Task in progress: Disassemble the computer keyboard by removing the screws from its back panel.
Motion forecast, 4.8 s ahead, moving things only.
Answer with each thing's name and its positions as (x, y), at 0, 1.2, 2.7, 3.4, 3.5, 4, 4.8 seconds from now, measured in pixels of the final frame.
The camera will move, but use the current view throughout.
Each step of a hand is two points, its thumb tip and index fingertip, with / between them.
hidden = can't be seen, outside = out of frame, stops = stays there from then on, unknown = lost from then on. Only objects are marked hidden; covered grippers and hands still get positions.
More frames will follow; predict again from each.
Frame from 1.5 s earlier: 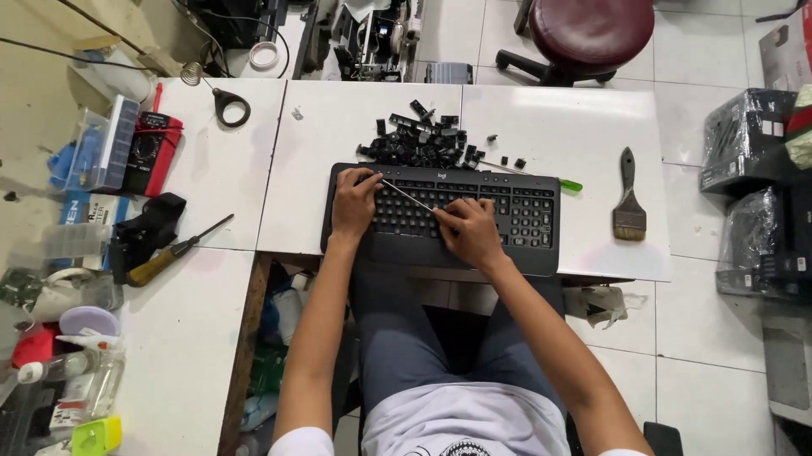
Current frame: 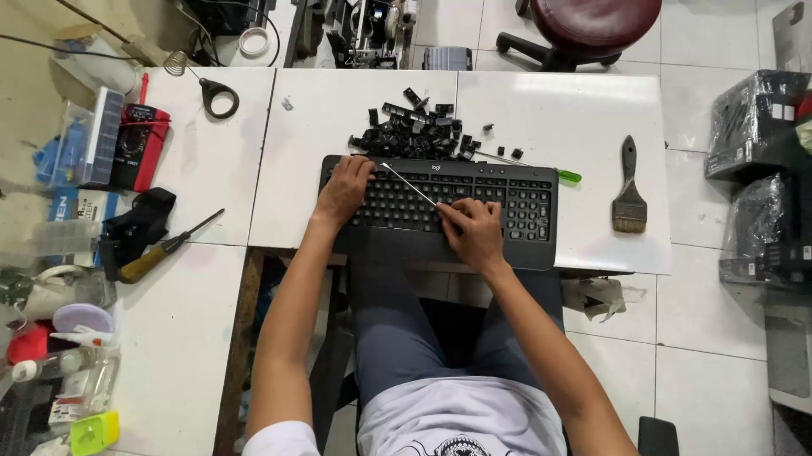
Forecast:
long green-handled screwdriver: (422, 196) (407, 195) (409, 199) (404, 195) stops
left hand: (378, 173)/(373, 170) (358, 172)/(362, 160) (371, 163)/(372, 163) (336, 162)/(343, 151) (339, 171)/(345, 157) (352, 173)/(354, 165) (352, 172)/(352, 170)
right hand: (444, 214)/(437, 207) (431, 215)/(426, 206) (425, 214)/(420, 208) (424, 212)/(419, 207) (419, 213)/(413, 207) (415, 206)/(412, 200) (419, 213)/(412, 206)

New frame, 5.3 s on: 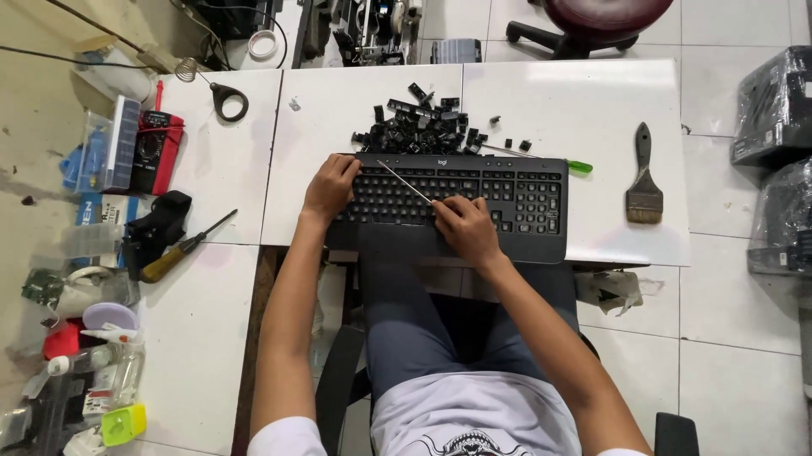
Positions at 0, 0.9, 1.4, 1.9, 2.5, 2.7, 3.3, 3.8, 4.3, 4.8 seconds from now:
long green-handled screwdriver: (420, 194) (409, 192) (409, 193) (406, 195) (390, 187) (383, 173) hidden hidden hidden (374, 146)
black keycap: hidden hidden (358, 153) (359, 135) hidden hidden hidden hidden hidden hidden
left hand: (361, 168)/(359, 164) (360, 167)/(362, 162) (359, 150)/(364, 152) (360, 131)/(358, 128) (339, 166)/(343, 151) (352, 177)/(344, 148) (366, 173)/(356, 146) (364, 172)/(354, 146) (361, 175)/(354, 151) (363, 170)/(352, 143)
right hand: (439, 213)/(433, 205) (430, 208)/(425, 199) (426, 207)/(423, 203) (424, 212)/(422, 203) (404, 200)/(403, 194) (398, 182)/(398, 183) (367, 134)/(368, 139) (353, 133)/(352, 137) (338, 147)/(334, 152) (390, 141)/(395, 146)

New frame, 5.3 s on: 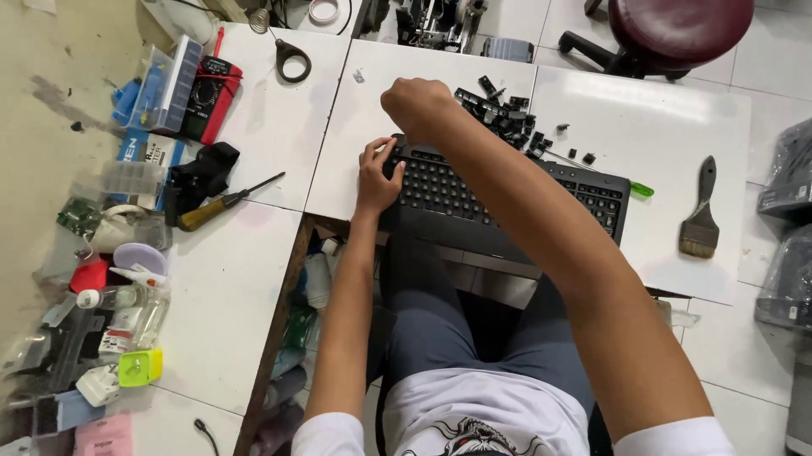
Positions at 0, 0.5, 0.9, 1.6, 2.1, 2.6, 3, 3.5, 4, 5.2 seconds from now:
black computer keyboard: (502, 208) (502, 208) (502, 208) (502, 208) (502, 208) (502, 208) (502, 208) (502, 208) (502, 208) (536, 197)
long green-handled screwdriver: (415, 157) (407, 168) (402, 177) hidden hidden (401, 188) (408, 206) (426, 215) (552, 248) (684, 122)
left hand: (402, 162)/(397, 137) (402, 167)/(400, 144) (400, 168)/(399, 140) (400, 164)/(394, 139) (406, 174)/(396, 143) (402, 169)/(400, 140) (405, 157)/(402, 146) (404, 163)/(402, 161) (456, 141)/(460, 127) (416, 181)/(394, 164)
right hand: (412, 146)/(407, 123) (400, 149)/(397, 150) (407, 199)/(408, 204) (418, 112)/(425, 129) (390, 174)/(399, 175) (421, 224)/(419, 200) (412, 224)/(416, 204) (415, 225)/(419, 209) (507, 262)/(509, 247) (659, 147)/(661, 138)

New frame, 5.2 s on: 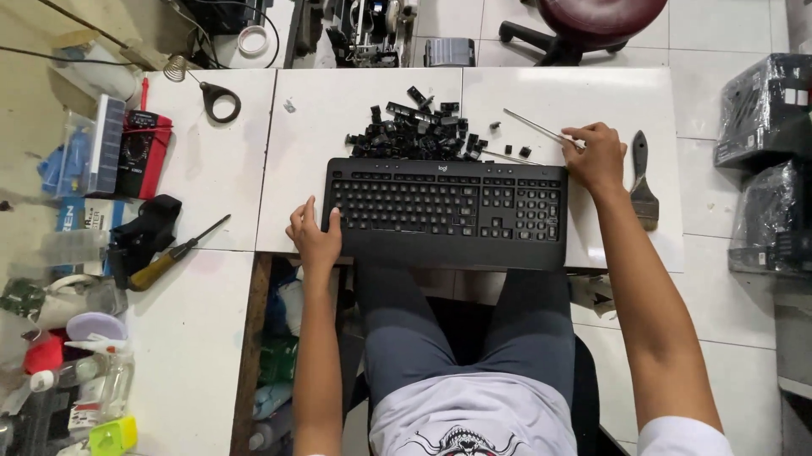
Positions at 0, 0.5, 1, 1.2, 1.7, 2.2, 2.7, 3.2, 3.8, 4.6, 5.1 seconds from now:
black computer keyboard: (444, 214) (438, 213) (448, 222) (494, 231) (699, 280) (469, 291) (452, 246) (462, 227) (468, 234) stops
long green-handled screwdriver: (546, 130) (546, 156) stops
narrow dark battery cover: hidden hidden hidden hidden hidden (459, 198) (459, 198) (459, 198) (459, 198) (451, 192) (405, 122)
left hand: (337, 213)/(314, 199) (339, 209)/(320, 203) (326, 226)/(310, 213) (348, 230)/(333, 218) (509, 260)/(502, 225) (315, 308)/(367, 253) (332, 234)/(337, 217) (355, 234)/(341, 209) (398, 216)/(397, 195) (447, 211)/(425, 177) (449, 210)/(407, 173)
right hand: (565, 141)/(564, 132) (550, 234)/(567, 216) (578, 253)/(591, 225) (613, 296)/(639, 253) (740, 391)/outside (417, 374)/(405, 322) (381, 283)/(351, 266) (386, 282)/(362, 248) (470, 190)/(470, 180) (475, 193)/(467, 180) (442, 137)/(437, 131)

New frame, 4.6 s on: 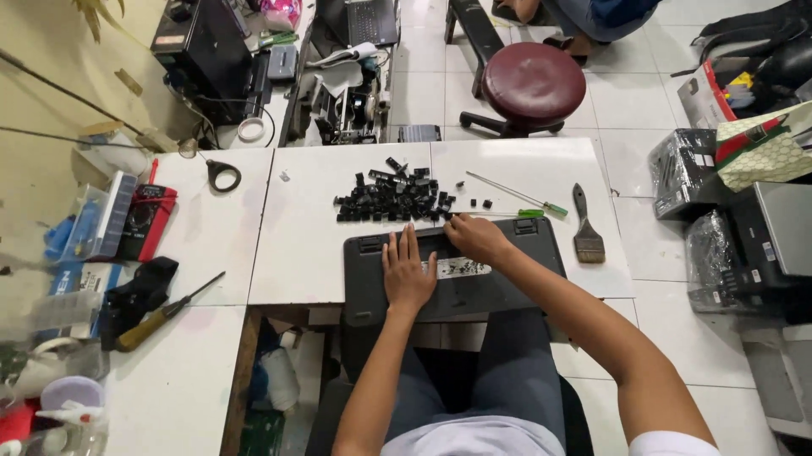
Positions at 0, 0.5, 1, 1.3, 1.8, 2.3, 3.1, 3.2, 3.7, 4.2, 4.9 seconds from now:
bright green-handled screwdriver: (505, 214) (505, 214) (505, 214) (501, 216) (505, 217) (554, 219) (557, 245) (551, 246) stops
narrow dark battery cover: (438, 232) (395, 178) (393, 194) (399, 197) stops
left hand: (435, 254)/(414, 224) (436, 252)/(398, 220) (437, 255)/(404, 221) (437, 256)/(408, 225) (440, 257)/(416, 226) (451, 260)/(425, 230) stops
right hand: (457, 238)/(449, 227) (425, 193)/(421, 189) (418, 201)/(419, 197) (525, 216)/(521, 211) (529, 217)/(525, 213) (576, 232)/(583, 210) (566, 234)/(583, 213) (557, 242)/(576, 222) (562, 244)/(562, 235) (549, 235)/(558, 219) (559, 238)/(570, 222)

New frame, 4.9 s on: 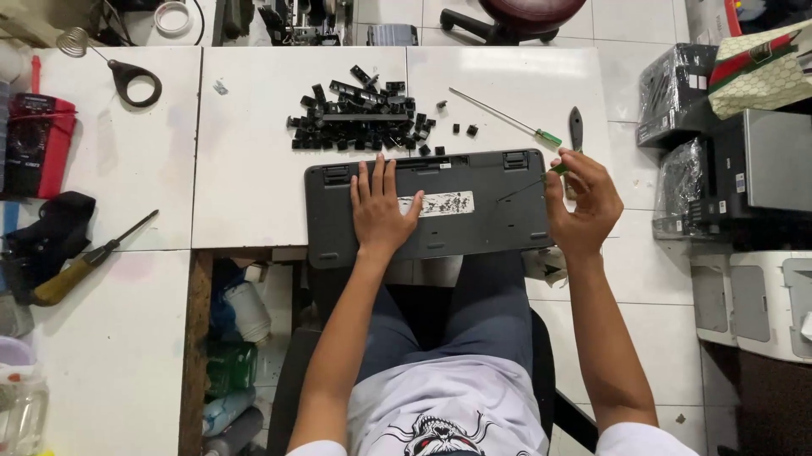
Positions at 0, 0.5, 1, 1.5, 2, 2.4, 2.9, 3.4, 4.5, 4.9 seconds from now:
bright green-handled screwdriver: (534, 184) (541, 187) (559, 183) (552, 170) (502, 172) (496, 171) (478, 185) (481, 181) (478, 180) (483, 173)
left hand: (422, 193)/(393, 162) (471, 207)/(475, 190) (502, 197)/(498, 196) (338, 161)/(337, 160) (240, 189)/(239, 191) (286, 184)/(283, 178) (451, 205)/(452, 192) (456, 211)/(455, 197) (459, 206)/(458, 199) (459, 202)/(459, 195)
right hand: (549, 173)/(565, 155) (556, 175)/(575, 160) (585, 175)/(608, 160) (593, 174)/(621, 161) (529, 162)/(538, 141) (514, 161)/(517, 141) (498, 170)/(498, 153) (505, 168)/(504, 149) (481, 167)/(495, 157) (487, 160)/(494, 142)

